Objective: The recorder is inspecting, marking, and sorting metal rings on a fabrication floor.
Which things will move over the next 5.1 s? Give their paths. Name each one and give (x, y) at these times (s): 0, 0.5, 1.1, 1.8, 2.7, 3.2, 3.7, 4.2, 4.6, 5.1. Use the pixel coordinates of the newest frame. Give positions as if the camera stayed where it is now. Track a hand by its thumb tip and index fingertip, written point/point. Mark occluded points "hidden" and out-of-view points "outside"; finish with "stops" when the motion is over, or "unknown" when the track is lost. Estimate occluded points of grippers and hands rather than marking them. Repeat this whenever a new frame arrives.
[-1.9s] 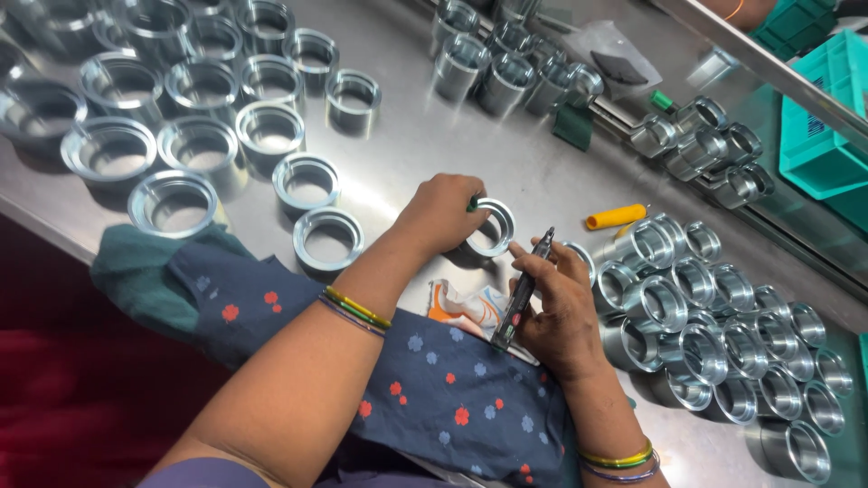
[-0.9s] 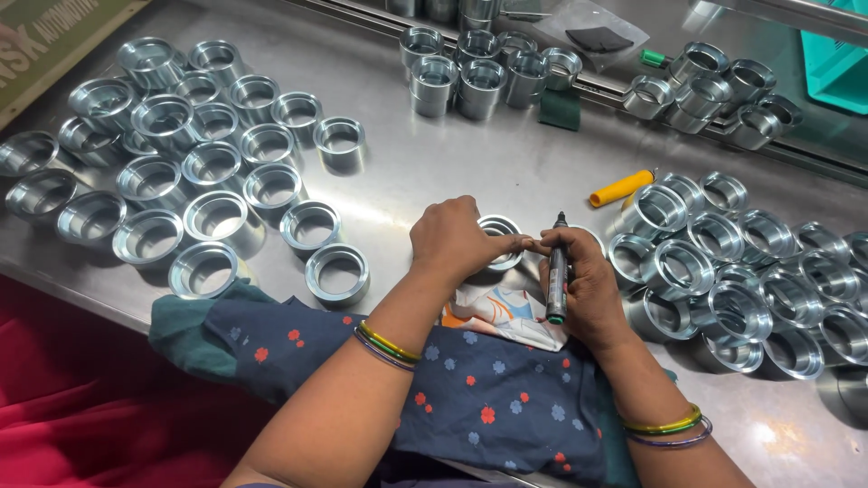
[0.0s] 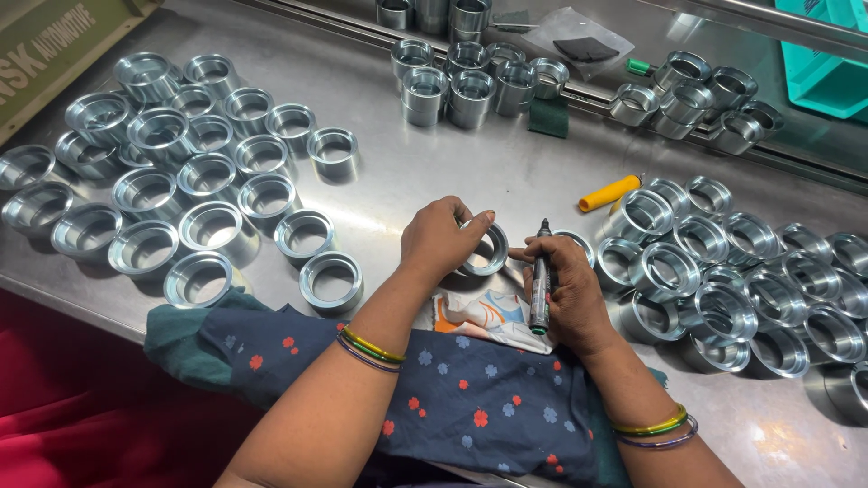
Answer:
shiny steel ring: (479, 251) (481, 239) (468, 224) (468, 226) (482, 253) (481, 260) (498, 234) (502, 259) stops
black marker pen: (540, 278) (570, 264) (555, 273) (540, 270) (558, 249) (567, 247) (639, 244) (617, 305) (604, 302) (615, 297)
green marker cap: hidden (451, 213) (437, 200) (438, 203) (462, 220) (464, 225) (462, 213) hidden hidden hidden
left hand: (493, 217)/(466, 230) (482, 224)/(479, 213) (471, 208)/(463, 202) (467, 212)/(463, 203) (482, 243)/(481, 232) (478, 247)/(481, 238) (498, 219)/(504, 220) (507, 241)/(527, 241) stops
right hand: (522, 276)/(528, 249) (537, 254)/(547, 237) (515, 267)/(522, 249) (503, 267)/(509, 246) (520, 248)/(525, 234) (525, 242)/(533, 230) (601, 237)/(597, 216) (537, 276)/(558, 252) (529, 275)/(548, 251) (542, 271)/(559, 250)

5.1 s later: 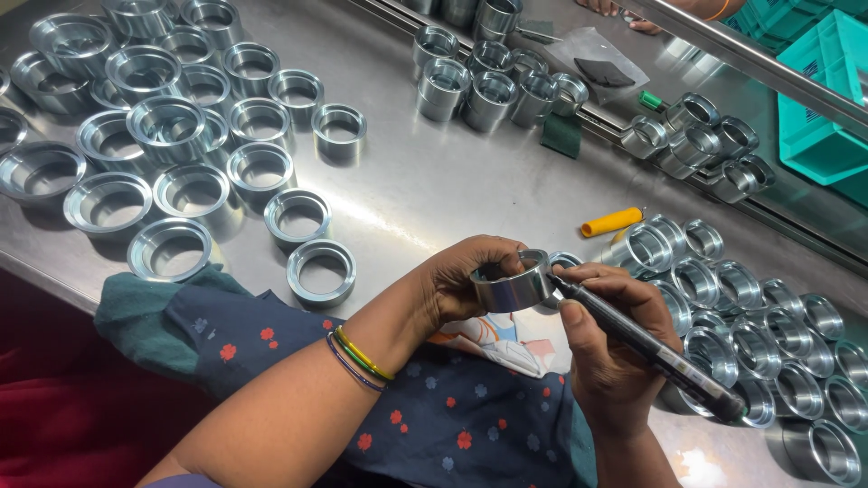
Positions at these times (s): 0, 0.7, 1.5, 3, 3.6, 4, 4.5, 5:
shiny steel ring: (513, 282) (514, 281) (451, 237) (445, 245) (445, 245) (440, 250) (434, 250) (595, 193)
black marker pen: (646, 346) (658, 343) (607, 319) (629, 314) (416, 137) (410, 153) (395, 126) (430, 146)
green marker cap: hidden hidden (440, 211) hidden hidden hidden hidden (430, 182)
left hand: (518, 265)/(538, 266) (517, 264)/(535, 263) (445, 214)/(446, 209) (555, 295)/(568, 237) (435, 193)/(408, 168) (447, 188)/(427, 181) (409, 160)/(403, 154) (460, 178)/(448, 170)
right hand: (569, 305)/(590, 286) (579, 307)/(600, 287) (551, 291)/(571, 276) (545, 301)/(553, 284) (450, 265)/(481, 199) (431, 269)/(464, 195) (461, 265)/(455, 256) (559, 234)/(570, 217)

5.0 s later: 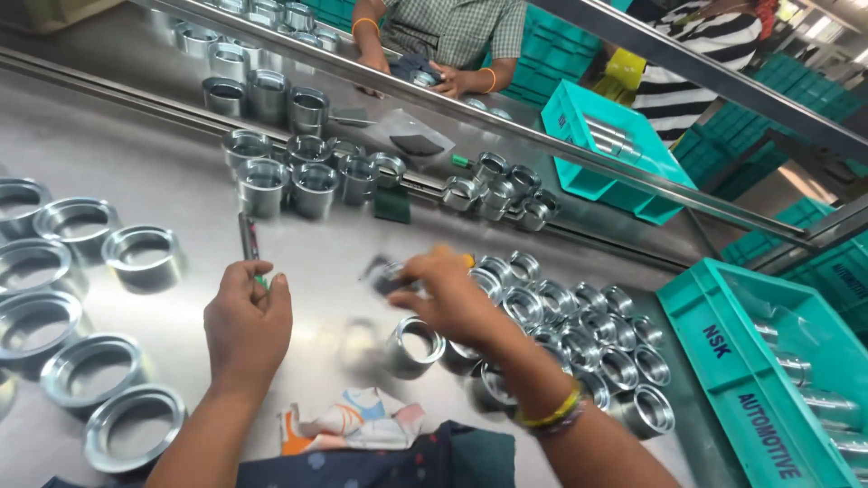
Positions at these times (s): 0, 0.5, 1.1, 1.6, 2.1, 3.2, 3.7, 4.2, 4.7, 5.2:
shiny steel ring: (385, 277) (465, 188) (444, 176) (458, 188) stops
green marker cap: (260, 283) (245, 292) stops
shiny steel ring: (136, 431) (136, 431) (136, 431) (136, 431) (136, 431) (218, 359) (272, 268) (272, 272) (283, 279) (292, 278)
shiny steel ring: (414, 346) (414, 346) (414, 346) (414, 346) (414, 346) (414, 346) (414, 346) (395, 385) (578, 436) (600, 434)
left hand: (282, 279)/(268, 273) (336, 309)/(323, 280) (336, 311)/(323, 286) (333, 310)/(321, 284) (264, 359)/(247, 329) (215, 334)/(226, 352) (228, 252)/(246, 268) (224, 256)/(243, 272) (234, 259)/(264, 280) (238, 262)/(275, 281)
right hand: (393, 303)/(399, 283) (461, 210)/(471, 200) (446, 193)/(454, 173) (480, 340)/(472, 314) (514, 463)/(498, 441) (411, 404)/(394, 382) (302, 487)/(278, 433) (397, 415)/(398, 377) (566, 444)/(577, 439) (385, 423)/(393, 376)

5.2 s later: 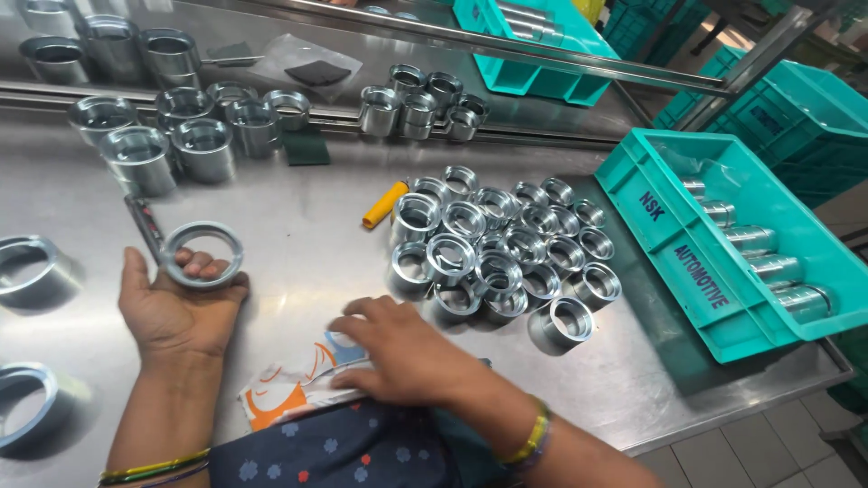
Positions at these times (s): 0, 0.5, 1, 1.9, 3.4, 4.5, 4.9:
shiny steel ring: (202, 255) (212, 254) (261, 249) (270, 259) (336, 262) stops
left hand: (124, 253)/(177, 263) (129, 247)/(176, 260) (124, 251)/(194, 253) (275, 280)/(263, 256) (308, 311)/(306, 255) stops
right hand: (341, 374)/(338, 327) (281, 378)/(259, 369) (283, 250)/(263, 259) (296, 264)/(293, 237) (324, 255)/(303, 254) (312, 266)/(299, 254) (308, 268)/(298, 247)

